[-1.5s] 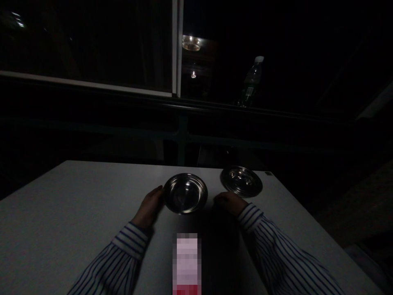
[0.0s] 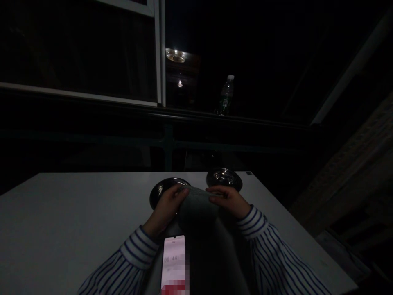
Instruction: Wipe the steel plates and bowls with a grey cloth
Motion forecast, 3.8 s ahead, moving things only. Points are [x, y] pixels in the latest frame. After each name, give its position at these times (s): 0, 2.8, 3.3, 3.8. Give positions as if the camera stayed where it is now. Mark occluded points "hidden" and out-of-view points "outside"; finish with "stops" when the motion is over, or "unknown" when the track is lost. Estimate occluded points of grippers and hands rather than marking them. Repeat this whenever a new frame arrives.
grey cloth: [198, 210] hidden [185, 208] [169, 220]

